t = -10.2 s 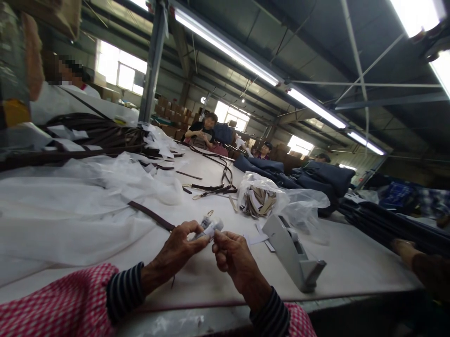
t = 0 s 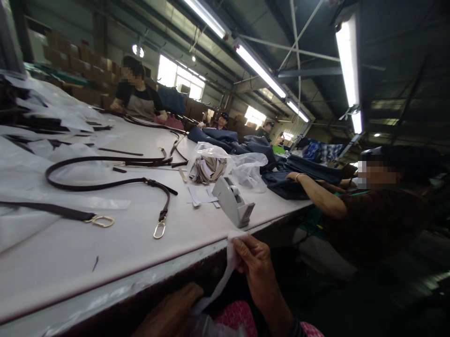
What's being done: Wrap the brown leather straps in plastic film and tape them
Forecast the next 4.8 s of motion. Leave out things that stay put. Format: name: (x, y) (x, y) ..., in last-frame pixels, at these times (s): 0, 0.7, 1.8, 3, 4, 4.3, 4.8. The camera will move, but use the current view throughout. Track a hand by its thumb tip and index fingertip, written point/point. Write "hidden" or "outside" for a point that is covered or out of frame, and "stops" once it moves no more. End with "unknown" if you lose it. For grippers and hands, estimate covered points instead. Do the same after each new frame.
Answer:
brown leather strap with gold clasps: (95, 186) (95, 186) (86, 190) (181, 196) (193, 190) (201, 182) (215, 171)
translucent plastic film sleeve: (224, 276) (187, 294) hidden (177, 296) (176, 293) (174, 282) (178, 287)
left hand: (190, 334)/(204, 295) (198, 283)/(190, 287) unknown
right hand: (234, 241)/(232, 256) (188, 269)/(194, 281) (154, 198)/(160, 199) (194, 205)/(193, 215) (199, 207)/(199, 216) (210, 197)/(210, 207) (222, 188)/(220, 200)

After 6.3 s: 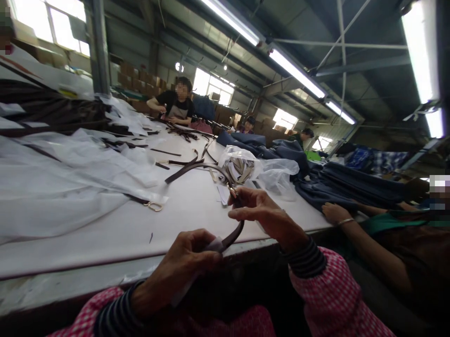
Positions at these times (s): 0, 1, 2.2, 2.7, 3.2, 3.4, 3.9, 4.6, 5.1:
brown leather strap with gold clasps: (226, 180) (224, 167) (257, 229) (266, 244) (273, 258) (278, 271) (272, 282) (238, 224) (236, 207)
translucent plastic film sleeve: (200, 265) (202, 262) hidden (250, 279) (240, 268) (231, 277) (220, 290) (216, 280) (219, 263)
left hand: (223, 256)/(220, 253) (239, 213)/(234, 228) unknown
right hand: (229, 213)/(229, 206) (243, 199)/(243, 189) (297, 239)/(291, 254) (300, 219)/(292, 223) (281, 221)/(275, 225) (289, 230)/(284, 228) (293, 240)/(289, 244) (255, 232)/(252, 237) (258, 197)/(251, 208)

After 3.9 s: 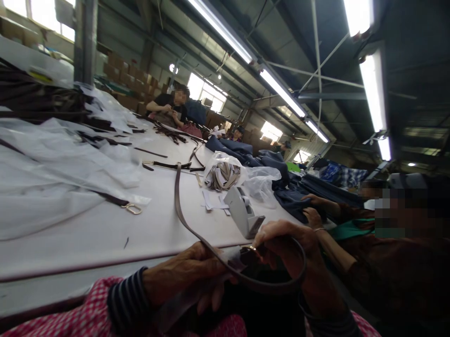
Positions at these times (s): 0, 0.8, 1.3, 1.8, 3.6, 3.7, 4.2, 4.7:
brown leather strap with gold clasps: (246, 280) (220, 227) (218, 210) (281, 200) (446, 148) (433, 147) outside outside
translucent plastic film sleeve: (197, 292) (194, 282) (198, 265) (214, 269) (331, 234) (322, 232) (365, 222) (356, 221)
left hand: (230, 258)/(234, 288) (227, 241)/(227, 259) (233, 212)/(232, 230) (249, 213)/(247, 233) outside/(424, 187) (436, 172)/(397, 193) outside unknown
right hand: (266, 241)/(263, 244) (234, 234)/(232, 239) (240, 201)/(233, 212) (324, 121)/(321, 138) outside outside unknown

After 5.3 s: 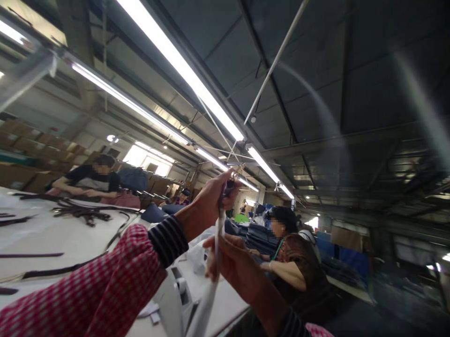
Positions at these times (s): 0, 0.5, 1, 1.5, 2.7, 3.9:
brown leather strap with gold clasps: (221, 220) (224, 269) (217, 287) (220, 281) (187, 327) outside
translucent plastic film sleeve: (212, 276) outside outside outside (193, 333) outside
left hand: (234, 167)/(238, 186) (215, 261)/(218, 253) (215, 284)/(206, 293) (195, 267)/(193, 271) (177, 267)/(176, 271) outside
right hand: (222, 232)/(211, 242) (231, 278)/(226, 298) (222, 280)/(222, 310) (231, 282)/(234, 310) outside (235, 312)/(228, 317)

